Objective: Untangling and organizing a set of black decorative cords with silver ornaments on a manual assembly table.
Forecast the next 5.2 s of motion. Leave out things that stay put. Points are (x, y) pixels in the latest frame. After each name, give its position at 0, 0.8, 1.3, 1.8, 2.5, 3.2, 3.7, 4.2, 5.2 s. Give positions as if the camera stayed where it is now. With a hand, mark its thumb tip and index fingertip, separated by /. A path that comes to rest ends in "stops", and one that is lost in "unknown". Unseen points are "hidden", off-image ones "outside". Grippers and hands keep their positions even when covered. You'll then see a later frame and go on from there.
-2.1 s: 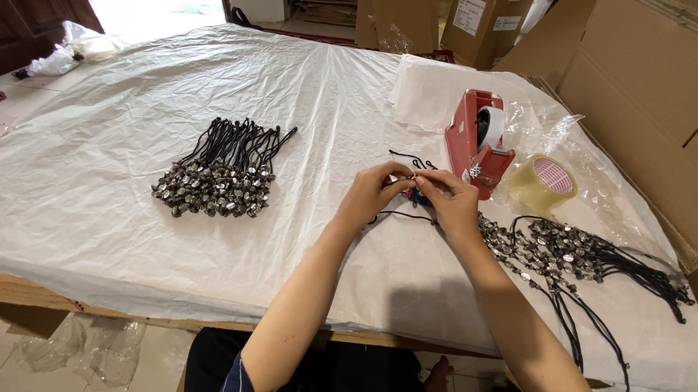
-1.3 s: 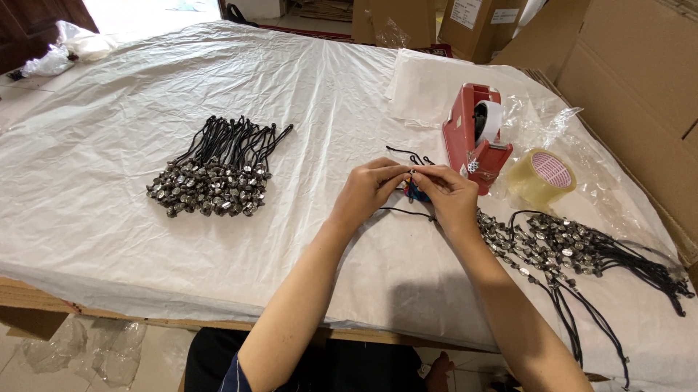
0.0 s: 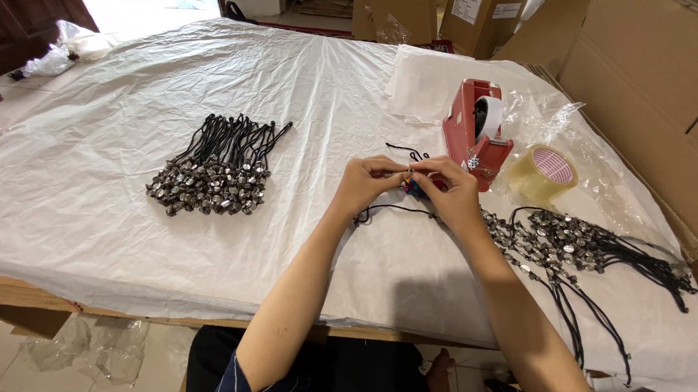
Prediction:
black cord with silver ornaments: (409, 175) (411, 174) (411, 173) (417, 172) (435, 165) (439, 158) (443, 154) (436, 144) (261, 80)
left hand: (408, 179)/(409, 168) (408, 173)/(413, 166) (407, 174)/(413, 164) (415, 173)/(419, 157) (405, 174)/(401, 153) (389, 167)/(384, 171) (393, 168)/(396, 143) (384, 149)/(381, 136) (259, 52)/(263, 41)
right hand: (410, 173)/(410, 165) (410, 173)/(411, 164) (405, 175)/(408, 165) (419, 167)/(419, 162) (502, 151)/(507, 145) (530, 145)/(537, 143) (537, 147)/(541, 146) (523, 148)/(529, 147) (454, 155)/(453, 147)

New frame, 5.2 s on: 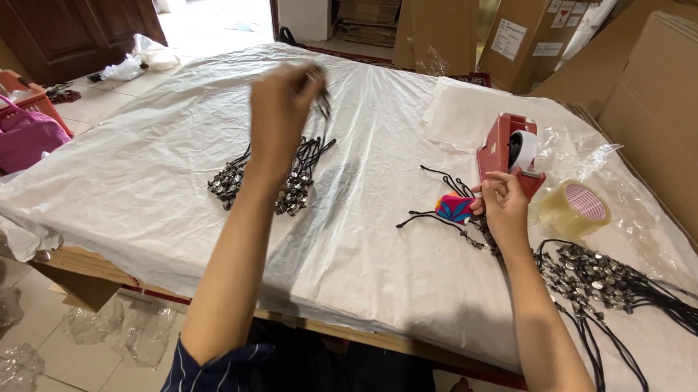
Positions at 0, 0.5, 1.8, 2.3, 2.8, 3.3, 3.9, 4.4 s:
black cord with silver ornaments: (323, 103) (270, 168) hidden hidden hidden hidden hidden hidden
colorful patterned cloth: (455, 208) (455, 208) (455, 208) (455, 208) (455, 208) (455, 208) (490, 188) (469, 202)
left hand: (325, 81)/(329, 72) (272, 173)/(267, 167) (257, 191)/(252, 180) (284, 183)/(259, 166) (307, 194)/(297, 169) (439, 233)/(442, 236) (455, 187)/(452, 156) (470, 195)/(463, 184)
right hand: (485, 183)/(485, 176) (471, 189)/(470, 183) (471, 191)/(467, 187) (469, 192)/(465, 190) (474, 191)/(475, 189) (468, 216)/(455, 196) (496, 186)/(499, 179) (469, 198)/(473, 181)

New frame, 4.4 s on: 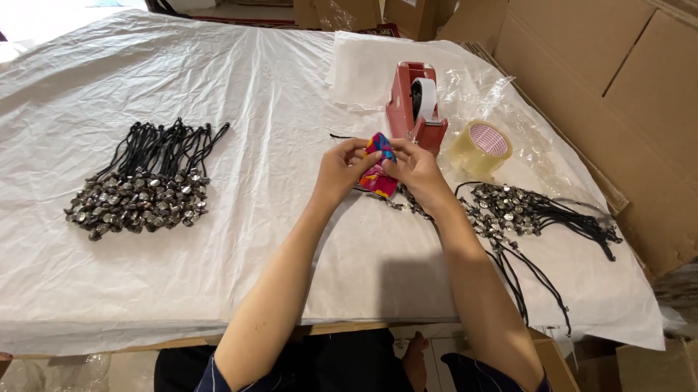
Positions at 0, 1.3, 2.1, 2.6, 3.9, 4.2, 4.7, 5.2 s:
colorful patterned cloth: (378, 166) (392, 164) (391, 150) (378, 160) (381, 165) (380, 164) (366, 169) (356, 184)
black cord with silver ornaments: (387, 199) (324, 145) (366, 158) (354, 150) (353, 147) (359, 146) (352, 145) (340, 149)
left hand: (382, 156)/(374, 145) (318, 117)/(314, 106) (368, 156)/(368, 121) (356, 140)/(344, 108) (361, 138)/(361, 119) (368, 140)/(366, 120) (359, 137)/(358, 119) (335, 130)/(331, 116)
right hand: (380, 160)/(381, 141) (397, 155)/(391, 143) (412, 138)/(400, 134) (385, 150)/(386, 145) (387, 151)/(383, 150) (394, 147)/(388, 144) (378, 155)/(375, 156) (359, 180)/(359, 169)

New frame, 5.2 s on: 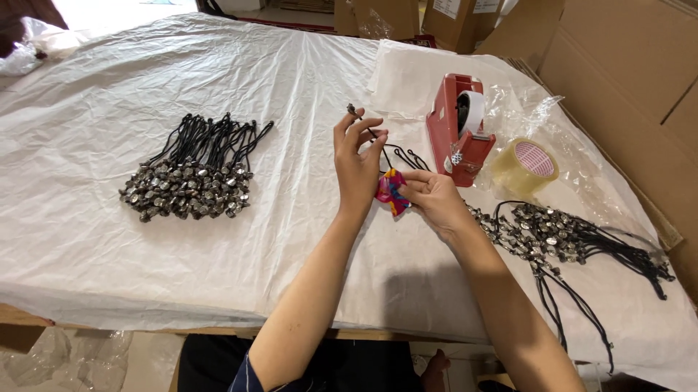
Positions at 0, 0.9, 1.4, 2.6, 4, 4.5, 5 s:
colorful patterned cloth: (394, 192) (406, 180) (444, 151) (413, 178) (432, 157) (420, 165) (409, 177)
black cord with silver ornaments: (384, 156) (382, 155) (389, 159) (405, 187) (394, 189) (398, 214) (400, 216)
left hand: (381, 136)/(380, 122) (362, 128)/(362, 117) (390, 135)/(388, 123) (405, 150)/(416, 133) (401, 153)/(416, 137) (401, 147)/(411, 142) (405, 155)/(416, 151)
right hand: (398, 188)/(398, 176) (413, 173)/(413, 170) (458, 151)/(458, 144) (401, 170)/(408, 159) (447, 149)/(435, 151) (433, 162)/(423, 158) (401, 176)/(399, 166)

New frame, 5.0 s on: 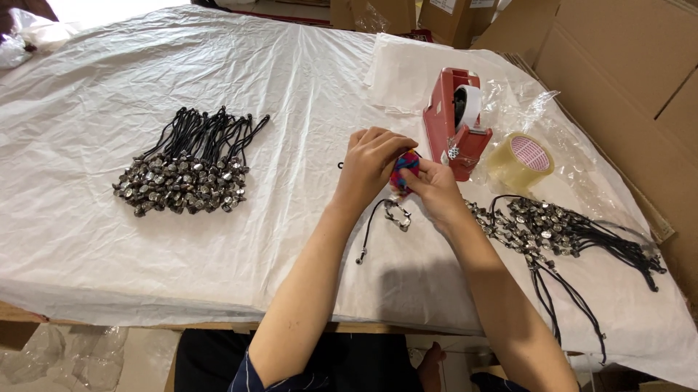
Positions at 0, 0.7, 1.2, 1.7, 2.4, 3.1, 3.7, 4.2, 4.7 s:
colorful patterned cloth: (406, 172) (423, 166) (417, 161) (419, 160) (415, 169) (417, 168) (422, 165) (421, 168) (427, 155)
black cord with silver ornaments: (397, 211) (413, 212) (404, 202) (402, 202) (400, 203) (401, 204) (400, 203) (401, 203) (393, 208)
right hand: (397, 171)/(396, 161) (424, 154)/(415, 159) (417, 156)/(413, 155) (423, 154)/(413, 152) (405, 165)/(407, 156) (431, 147)/(420, 141) (417, 161)/(426, 151) (446, 145)/(427, 152) (446, 147)/(445, 143)

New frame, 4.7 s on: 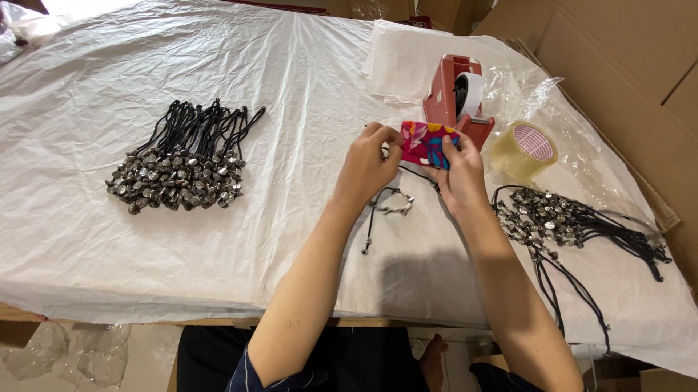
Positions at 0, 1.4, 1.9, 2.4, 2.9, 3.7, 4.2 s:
colorful patterned cloth: (428, 145) (420, 150) (412, 161) (396, 172) (408, 165) (396, 172) (412, 164)
black cord with silver ornaments: (393, 200) (386, 205) (384, 202) (384, 202) (393, 197) (394, 199) (417, 197)
left hand: (397, 146)/(401, 142) (403, 135)/(400, 133) (395, 131)/(405, 118) (387, 133)/(399, 113) (388, 138)/(405, 115) (398, 139)/(406, 112) (409, 141)/(407, 145)
right hand: (447, 137)/(446, 133) (433, 140)/(432, 134) (412, 159)/(416, 141) (411, 165)/(396, 147) (419, 157)/(405, 139) (403, 168)/(401, 153) (414, 152)/(408, 149)

